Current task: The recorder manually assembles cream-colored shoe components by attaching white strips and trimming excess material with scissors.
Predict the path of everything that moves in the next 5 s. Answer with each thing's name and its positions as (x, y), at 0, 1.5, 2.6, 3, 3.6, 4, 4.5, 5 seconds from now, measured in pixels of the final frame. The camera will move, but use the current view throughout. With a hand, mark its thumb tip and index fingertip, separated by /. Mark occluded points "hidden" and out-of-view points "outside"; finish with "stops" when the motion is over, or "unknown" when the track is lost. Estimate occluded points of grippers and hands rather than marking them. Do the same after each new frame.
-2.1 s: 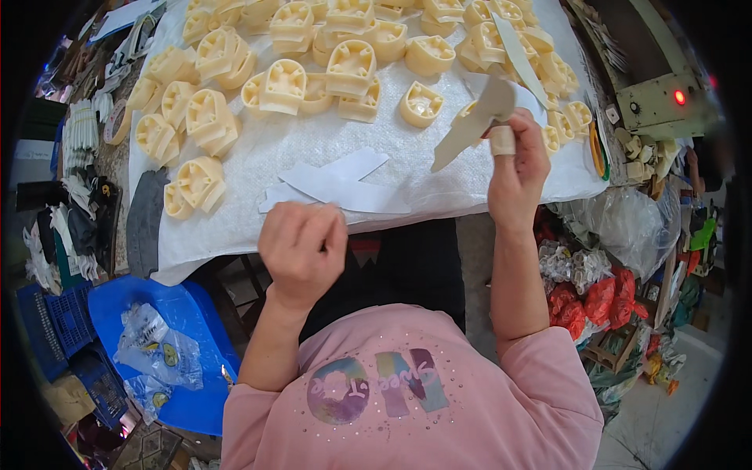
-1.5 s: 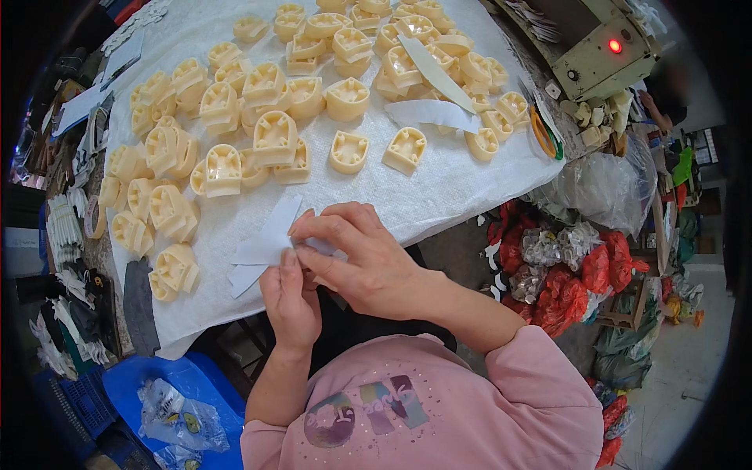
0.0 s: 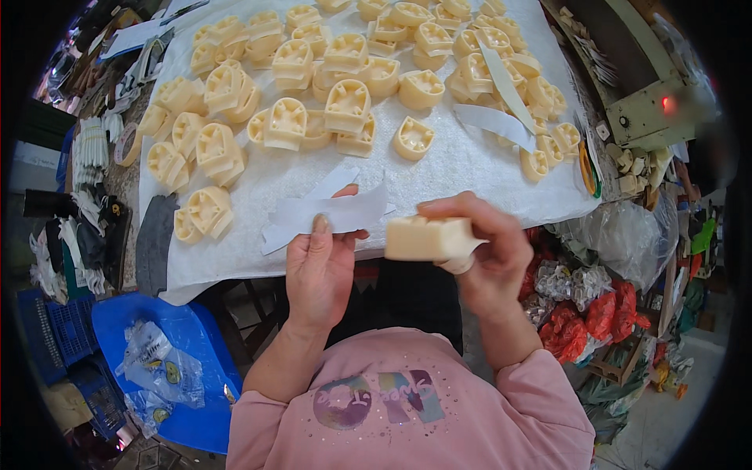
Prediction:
cream plastic shoe heel: (425, 239) (366, 229) (366, 237) (371, 231) (385, 257) (370, 240) (386, 269) (389, 252)
curved white and cream covering strip: (333, 214) (341, 226) (340, 237) (357, 243) (373, 248) (388, 245) (407, 242) (400, 233)
left hand: (317, 220)/(341, 190) (330, 240)/(342, 222) (333, 240)/(340, 227) (355, 253)/(353, 233) (382, 256)/(368, 250) (354, 257)/(360, 251) (368, 289)/(368, 288) (383, 273)/(390, 265)
right hand: (430, 254)/(440, 202) (404, 248)/(382, 220) (392, 253)/(382, 232) (392, 251)/(384, 229) (392, 269)/(380, 246) (387, 274)/(380, 243) (433, 227)/(409, 225) (422, 249)/(396, 232)

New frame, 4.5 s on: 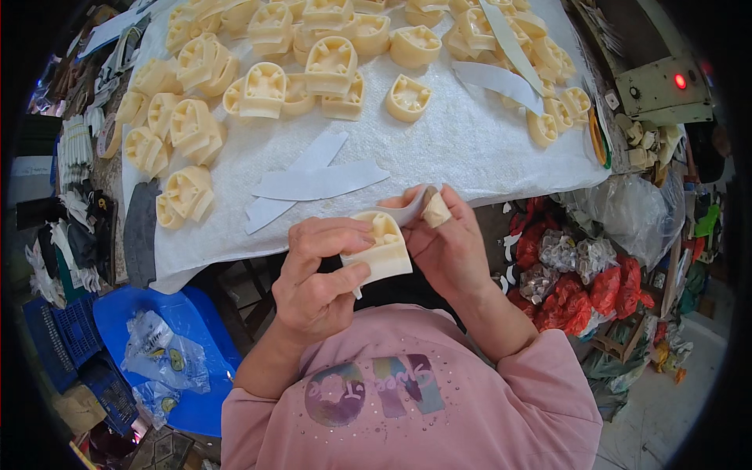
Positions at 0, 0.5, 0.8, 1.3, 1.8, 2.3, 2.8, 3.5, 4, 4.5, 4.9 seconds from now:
cream plastic shoe heel: (378, 246) (381, 225) (381, 226) (374, 218) (396, 240) (388, 230) (396, 228) (383, 235) (393, 249) (358, 220) (358, 218)
curved white and cream covering strip: (403, 213) (396, 203) (401, 206) (392, 205) (396, 210) (389, 257) (397, 246) (384, 204) (375, 221) (349, 185) (347, 183)
left hand: (360, 268)/(358, 268) (378, 249)/(384, 240) (373, 245)/(378, 243) (368, 241)/(377, 232) (380, 261)/(384, 263) (374, 226)/(363, 213) (394, 237)/(377, 219) (364, 232)/(382, 168) (342, 244)/(373, 159) (334, 205)/(339, 156) (303, 217)/(339, 160)
right hand: (433, 195)/(405, 193) (421, 220)/(391, 202) (426, 207)/(400, 202) (415, 215)/(387, 206) (404, 255)/(387, 196) (400, 217)/(399, 196) (400, 226)/(410, 214) (390, 267)/(402, 182) (378, 204)/(362, 212) (377, 238)/(357, 179) (386, 191)/(352, 180)

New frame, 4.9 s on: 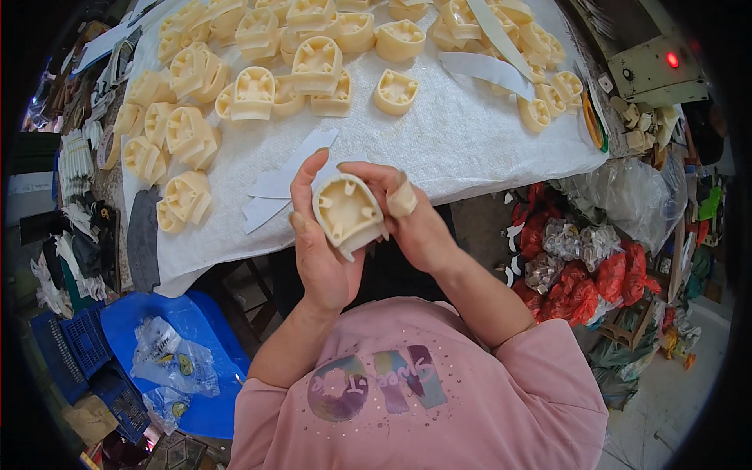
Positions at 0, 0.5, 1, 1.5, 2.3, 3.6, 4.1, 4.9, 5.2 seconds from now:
cream plastic shoe heel: (348, 213) (352, 205) (368, 217) (372, 218) (328, 196) (355, 241) (362, 241) (364, 242) (318, 241)
curved white and cream covering strip: (335, 179) (325, 187) (391, 194) (383, 182) (318, 169) (348, 211) (359, 213) (357, 209) (317, 239)
left hand: (292, 214)/(326, 157) (292, 228)/(318, 151) (375, 240)/(352, 182) (386, 230)/(345, 188) (299, 205)/(346, 189) (340, 254)/(334, 253) (342, 252)/(342, 251) (346, 254)/(344, 255) (307, 257)/(299, 255)
right hand: (374, 184)/(342, 176) (385, 182)/(375, 142) (395, 175)/(374, 174) (398, 179)/(371, 182) (370, 210)/(353, 160) (389, 244)/(357, 212) (390, 256)/(376, 233) (387, 252)/(361, 208) (366, 230)/(351, 199)

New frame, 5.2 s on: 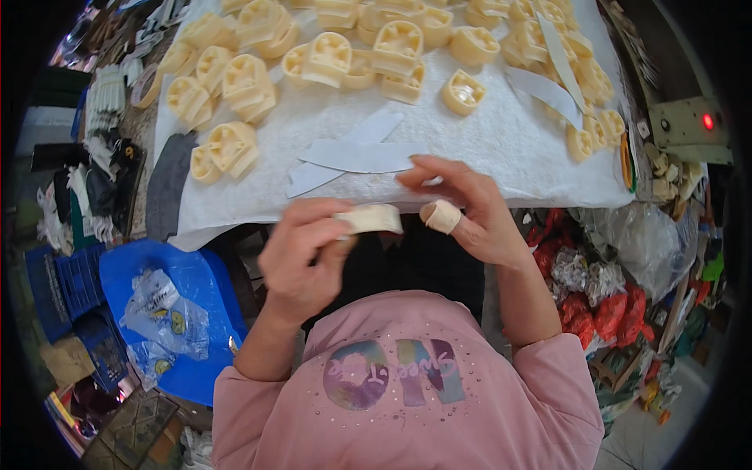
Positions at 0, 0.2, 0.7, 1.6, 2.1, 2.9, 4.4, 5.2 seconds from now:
cream plastic shoe heel: (370, 219) (208, 245) hidden hidden hidden hidden hidden hidden
cream plastic shoe heel: (463, 93) (463, 93) (463, 93) (463, 93) (452, 89) (519, 140) (434, 206) (414, 180)
curved white and cream covering strip: (370, 216) (201, 245) hidden hidden hidden hidden hidden hidden
curved white and cream covering strip: (363, 156) (363, 156) (354, 160) (384, 175) (375, 146) (366, 162) (372, 178) (382, 174)
left hand: (354, 232)/(349, 228) (200, 257)/(191, 251) (227, 302)/(226, 301) (380, 185)/(408, 210) (348, 151)/(381, 111) (347, 158)/(387, 146) (370, 188)/(408, 161) (371, 177)/(392, 157)
right hand: (417, 217)/(409, 183) (406, 184)/(399, 164) (391, 182)/(388, 170) (418, 209)/(419, 181) (444, 105)/(461, 83) (520, 154)/(537, 134) (450, 200)/(462, 184) (435, 202)/(427, 178)

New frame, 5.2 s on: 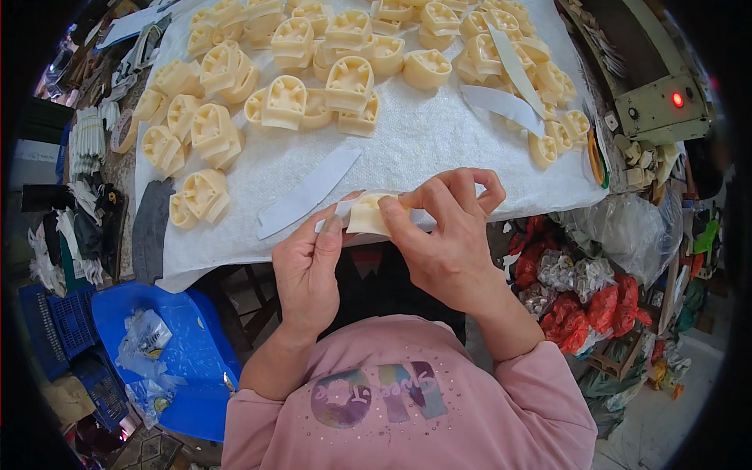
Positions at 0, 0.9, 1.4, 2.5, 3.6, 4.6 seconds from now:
cream plastic shoe heel: (372, 215) (375, 213) (376, 220) (382, 225) (360, 217) (366, 229)
curved white and cream covering strip: (345, 210) (353, 228) (356, 229) (357, 235) (382, 188) (396, 229)
left hand: (331, 217)/(351, 194) (350, 236)/(341, 204) (344, 233)/(349, 214) (359, 246)/(358, 225) (352, 240)/(352, 236) (359, 249)/(366, 242)
right hand: (397, 232)/(384, 213) (397, 234)/(385, 209) (401, 242)/(386, 222) (399, 245)/(390, 218) (393, 278)/(386, 234) (488, 229)/(468, 207)

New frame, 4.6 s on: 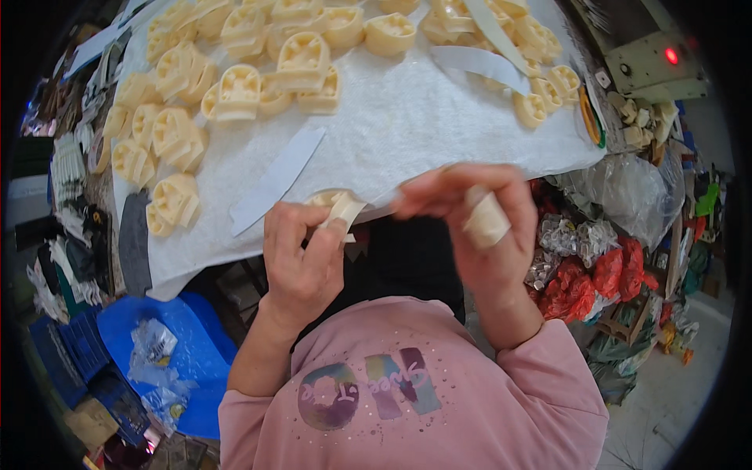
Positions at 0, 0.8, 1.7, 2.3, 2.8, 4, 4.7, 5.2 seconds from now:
cream plastic shoe heel: (336, 211) (357, 211) (366, 210) (369, 218) (376, 214) (365, 248) (348, 220) (360, 209)
curved white and cream covering strip: (371, 208) (379, 200) (368, 217) (371, 247) (375, 193) (346, 216) (331, 191) (372, 192)
left hand: (335, 233)/(338, 226) (354, 235)/(356, 229) (351, 229)/(340, 222) (354, 213)/(345, 203) (368, 231)/(360, 226) (330, 226)/(348, 167) (293, 208)/(321, 164) (379, 245)/(325, 159)
right hand: (470, 201)/(444, 177) (400, 198)/(379, 195) (374, 182)/(356, 151) (385, 206)/(382, 187) (401, 196)/(386, 138) (345, 226)/(341, 221) (361, 202)/(341, 171) (367, 219)/(367, 182)

